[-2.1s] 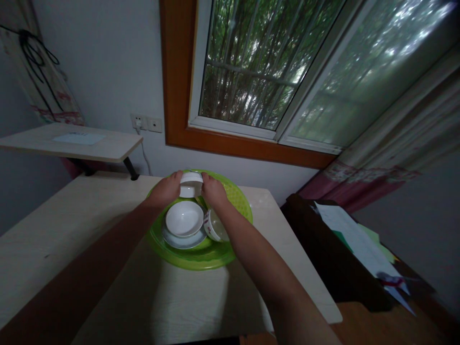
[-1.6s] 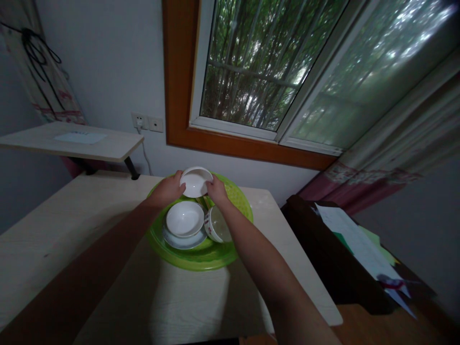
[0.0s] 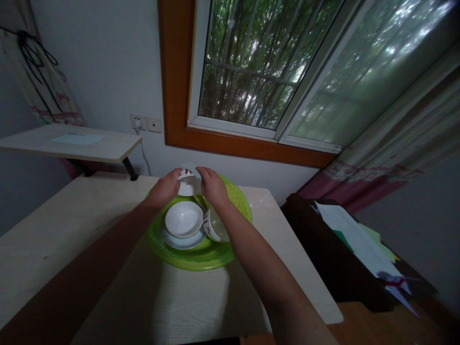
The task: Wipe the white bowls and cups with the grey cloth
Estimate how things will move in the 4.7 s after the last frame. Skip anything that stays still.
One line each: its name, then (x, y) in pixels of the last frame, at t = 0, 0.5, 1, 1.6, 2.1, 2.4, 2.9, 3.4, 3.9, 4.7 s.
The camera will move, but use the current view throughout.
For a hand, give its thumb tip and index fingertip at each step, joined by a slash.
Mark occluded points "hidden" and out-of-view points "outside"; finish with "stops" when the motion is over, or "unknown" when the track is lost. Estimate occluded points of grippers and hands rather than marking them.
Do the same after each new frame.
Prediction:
grey cloth: (193, 172) hidden hidden (183, 170) (186, 170) (188, 170) (191, 170) (193, 171) (195, 172) hidden
right hand: (204, 181)/(196, 168) (203, 184)/(200, 179) (205, 184)/(200, 176) (195, 186)/(187, 169) (203, 183)/(198, 177) (202, 184)/(198, 178) (202, 184)/(198, 171) (203, 183)/(199, 180) (204, 184)/(200, 173) (205, 183)/(202, 175)

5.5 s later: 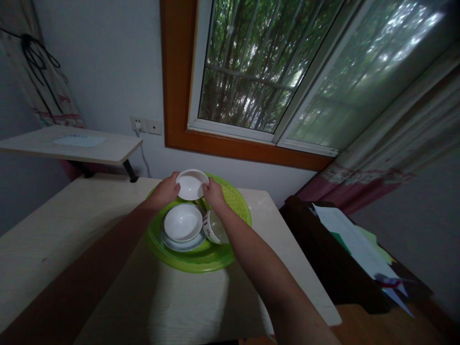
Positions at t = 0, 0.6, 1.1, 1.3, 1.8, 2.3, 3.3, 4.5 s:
right hand: (205, 183)/(204, 182) (207, 180)/(205, 180) (205, 183)/(201, 172) (204, 183)/(202, 174) (205, 183)/(203, 182) (205, 182)/(203, 180) (208, 183)/(205, 182) (198, 183)/(195, 175)

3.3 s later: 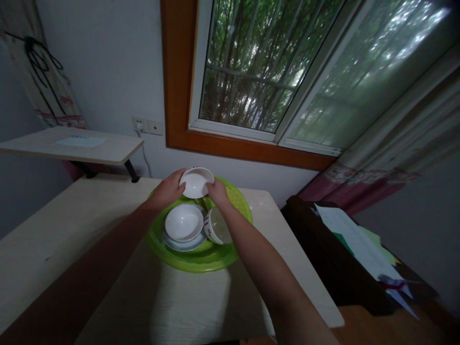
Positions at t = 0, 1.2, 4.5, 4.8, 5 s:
left hand: (185, 183)/(186, 169) (181, 176)/(185, 175) stops
right hand: (209, 183)/(206, 182) (199, 183)/(196, 175) (186, 191)/(194, 190) (186, 192)/(192, 184) (188, 190)/(195, 186)

